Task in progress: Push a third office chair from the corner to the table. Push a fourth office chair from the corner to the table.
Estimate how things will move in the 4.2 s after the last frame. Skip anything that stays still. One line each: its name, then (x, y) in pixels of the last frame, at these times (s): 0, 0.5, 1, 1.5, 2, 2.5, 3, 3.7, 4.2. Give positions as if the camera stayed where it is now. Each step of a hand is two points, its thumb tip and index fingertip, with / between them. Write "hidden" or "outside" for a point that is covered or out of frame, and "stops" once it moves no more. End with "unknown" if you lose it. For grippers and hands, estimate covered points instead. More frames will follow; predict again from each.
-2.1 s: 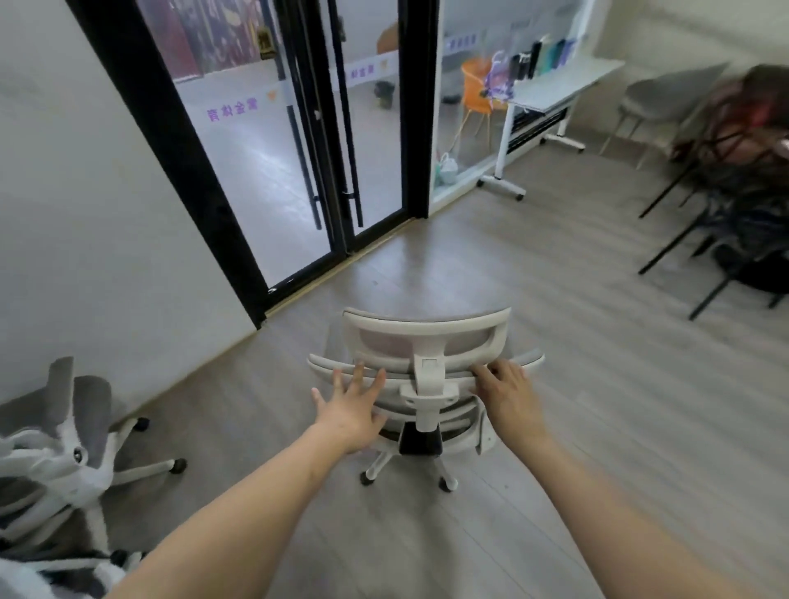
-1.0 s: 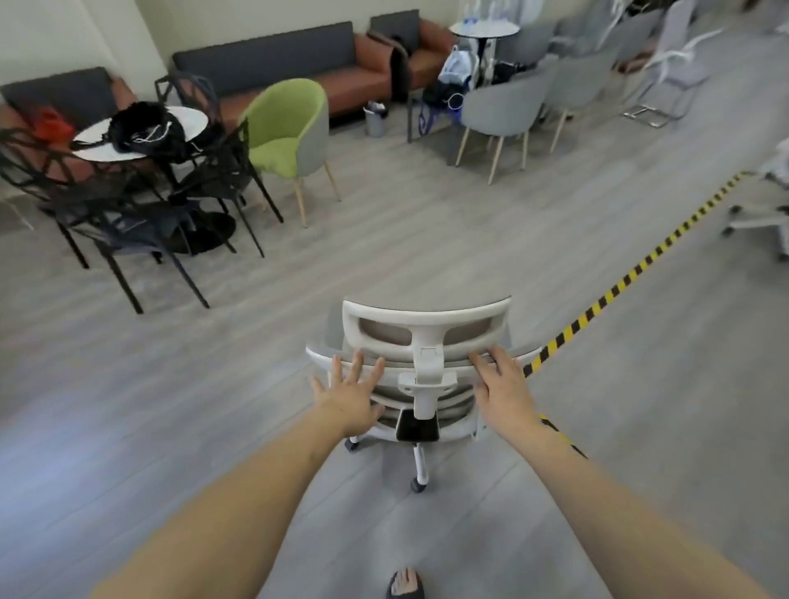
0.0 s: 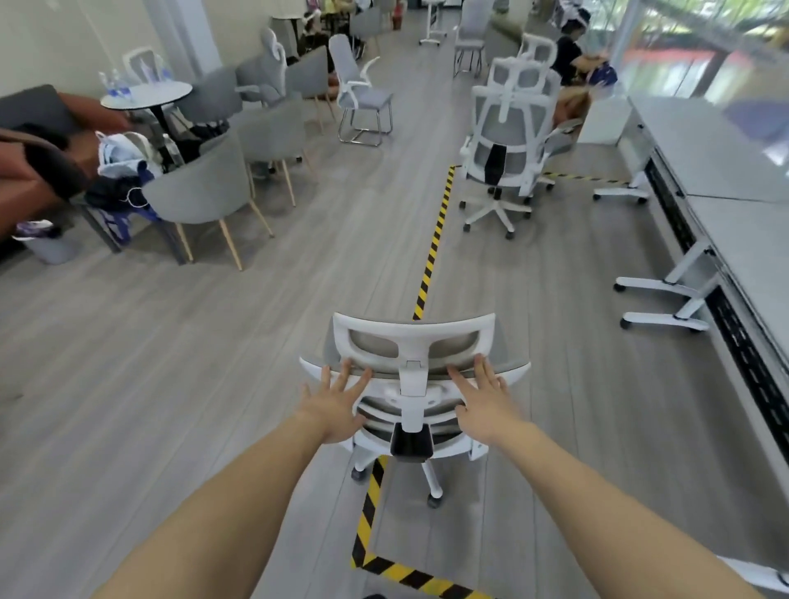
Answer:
white office chair with grey mesh: (413, 395) (448, 236) (481, 168) (502, 128) (498, 110) (491, 101) (492, 110) hidden hidden
left hand: (366, 415)/(369, 368) (415, 256)/(423, 233) (455, 184)/(459, 171) (479, 145)/(483, 134) (484, 125)/(491, 118) (487, 124)/(492, 116) (537, 159)/(550, 155) (618, 380)/(645, 396) outside
right hand: (462, 399)/(454, 360) (486, 266)/(484, 238) (516, 200)/(511, 175) (531, 158)/(528, 139) (522, 146)/(526, 127) (514, 133)/(527, 128) (551, 182)/(567, 184) (572, 434)/(589, 462) outside

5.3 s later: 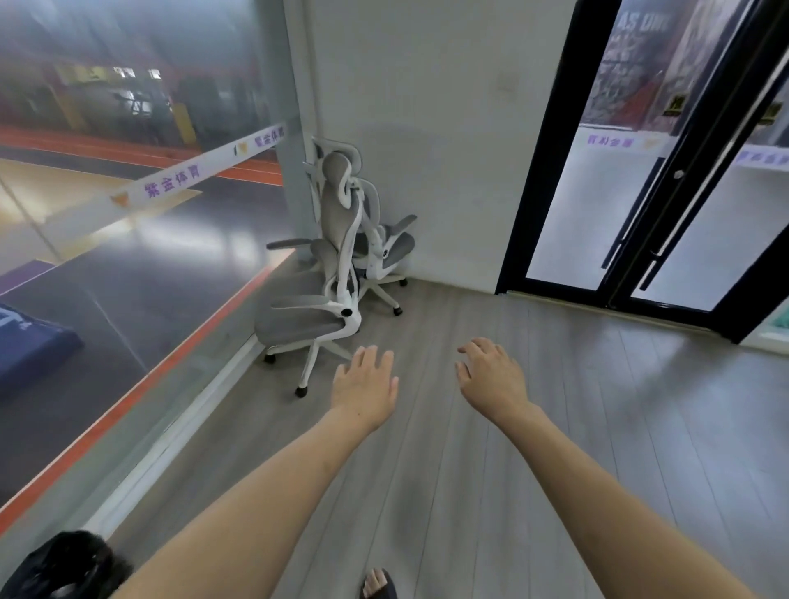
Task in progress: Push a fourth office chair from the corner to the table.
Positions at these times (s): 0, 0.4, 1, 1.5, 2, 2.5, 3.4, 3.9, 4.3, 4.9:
white office chair with grey mesh: (323, 274) (323, 274) (323, 274) (328, 264) (331, 268) (335, 265) (353, 317) (369, 375) (363, 455) outside
left hand: (393, 377)/(386, 354) (425, 266)/(419, 255) (411, 202)/(402, 197) (364, 168)/(354, 163) (346, 163)/(338, 172) (349, 175)/(341, 182) (379, 223)/(372, 233) (397, 284)/(384, 300) (399, 376)/(393, 408) outside
right hand: (460, 363)/(461, 351) (477, 266)/(477, 262) (448, 198)/(445, 199) (393, 164)/(389, 165) (343, 154)/(330, 155) (346, 162)/(338, 170) (363, 210)/(353, 222) (372, 263)/(357, 283) (360, 346)/(333, 372) outside

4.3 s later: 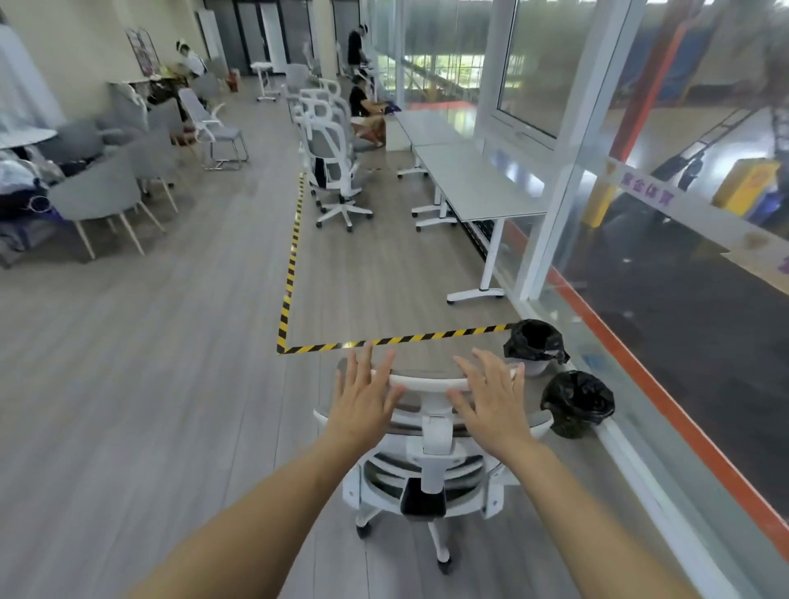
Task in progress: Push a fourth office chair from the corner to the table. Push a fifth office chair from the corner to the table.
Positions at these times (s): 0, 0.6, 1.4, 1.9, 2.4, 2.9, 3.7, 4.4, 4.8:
white office chair with grey mesh: (428, 451) (377, 331) (339, 241) (321, 206) (310, 179) (309, 159) (312, 142) (299, 136) (299, 136)
left hand: (399, 381)/(388, 347) (325, 298)/(321, 294) (306, 221)/(301, 214) (297, 189)/(294, 185) (288, 168)/(288, 161) (291, 153)/(292, 147) (297, 142)/(297, 137) (321, 150)/(328, 148) (356, 164)/(366, 164)
right hand: (453, 387)/(455, 359) (390, 282)/(416, 247) (339, 203)/(360, 174) (333, 181)/(345, 165) (322, 165)/(334, 157) (322, 150)/(334, 142) (329, 141)/(336, 134) (337, 152)/(346, 155) (358, 177)/(368, 183)

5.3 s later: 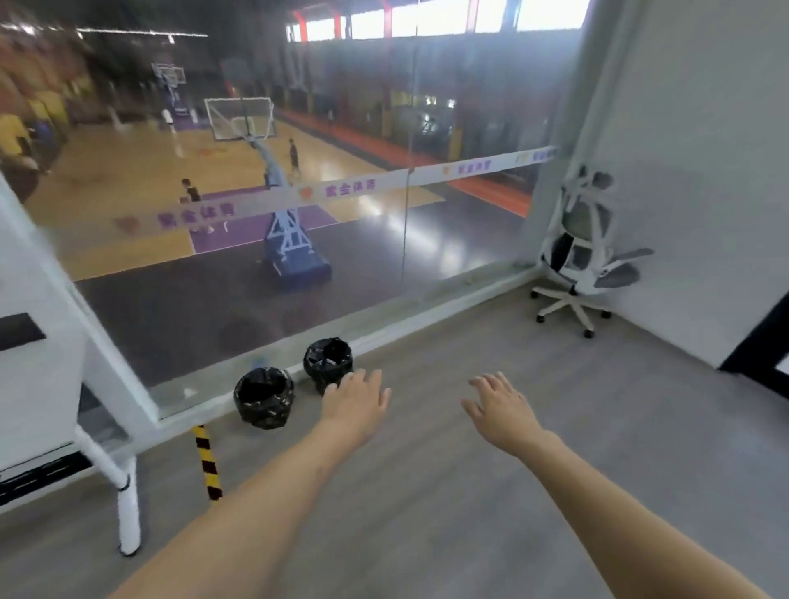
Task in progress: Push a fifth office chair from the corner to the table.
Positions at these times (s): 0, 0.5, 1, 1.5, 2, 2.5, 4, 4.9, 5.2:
white office chair with grey mesh: (584, 247) (584, 247) (584, 247) (584, 247) (584, 247) (584, 247) (584, 267) (626, 341) (635, 381)
left hand: (386, 389)/(375, 378) (521, 276)/(512, 274) (556, 225)/(553, 222) (551, 201)/(547, 201) (543, 185)/(542, 185) (552, 181)/(554, 179) (563, 191)/(575, 188) (610, 230)/(631, 232) (636, 255)/(659, 261)
right hand: (465, 398)/(473, 380) (581, 295)/(590, 288) (596, 236)/(601, 233) (583, 205)/(585, 203) (574, 186)/(579, 184) (582, 185)/(586, 182) (589, 205)/(594, 203) (612, 253)/(620, 253) (620, 277)/(629, 280)

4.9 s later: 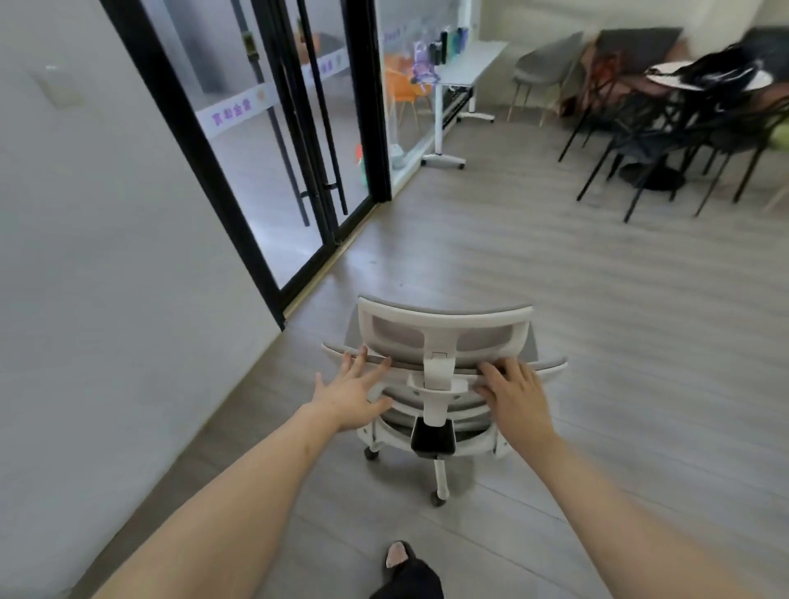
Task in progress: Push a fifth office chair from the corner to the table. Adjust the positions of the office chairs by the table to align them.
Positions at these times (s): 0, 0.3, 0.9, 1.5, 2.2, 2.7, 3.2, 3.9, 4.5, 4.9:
white office chair with grey mesh: (436, 389) (532, 364) (743, 345) outside outside outside outside outside outside hidden
left hand: (393, 397)/(390, 357) (499, 342)/(505, 311) (723, 299)/(741, 275) outside outside outside outside outside outside outside
right hand: (481, 387)/(486, 370) (590, 363)/(596, 348) outside outside outside outside outside outside outside outside

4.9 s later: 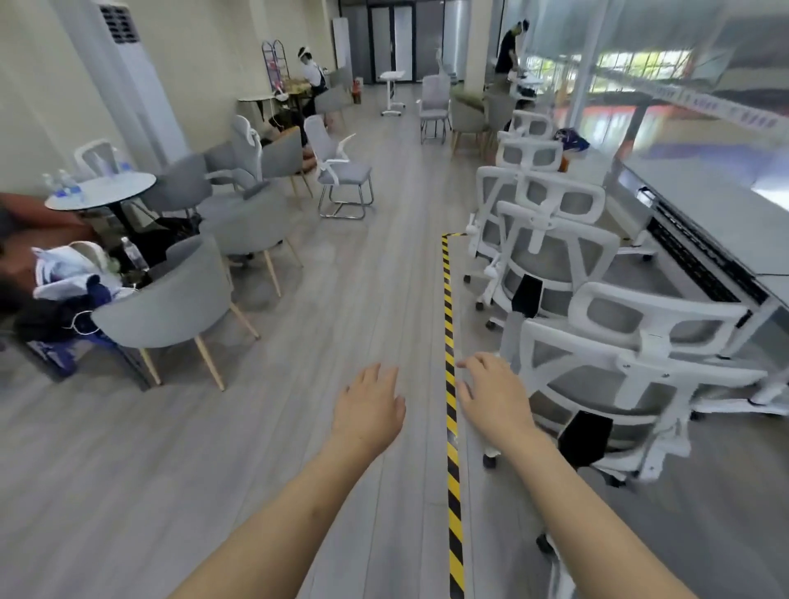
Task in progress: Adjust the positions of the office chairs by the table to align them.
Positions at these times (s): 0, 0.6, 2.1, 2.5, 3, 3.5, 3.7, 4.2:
white office chair with grey mesh: (531, 127) (531, 127) (531, 127) (531, 127) (510, 145) (515, 159) (514, 158) (508, 154)
left hand: (399, 391)/(392, 365) (359, 230)/(357, 224) (415, 123)/(417, 120) (445, 118)/(448, 116) (486, 110)/(489, 111) (516, 113)/(522, 113) (514, 113)/(518, 114) (509, 109)/(518, 109)
right hand: (461, 380)/(459, 365) (401, 231)/(402, 229) (437, 128)/(439, 129) (466, 124)/(469, 125) (510, 112)/(514, 112) (531, 117)/(538, 115) (531, 118)/(536, 117) (517, 114)/(522, 114)

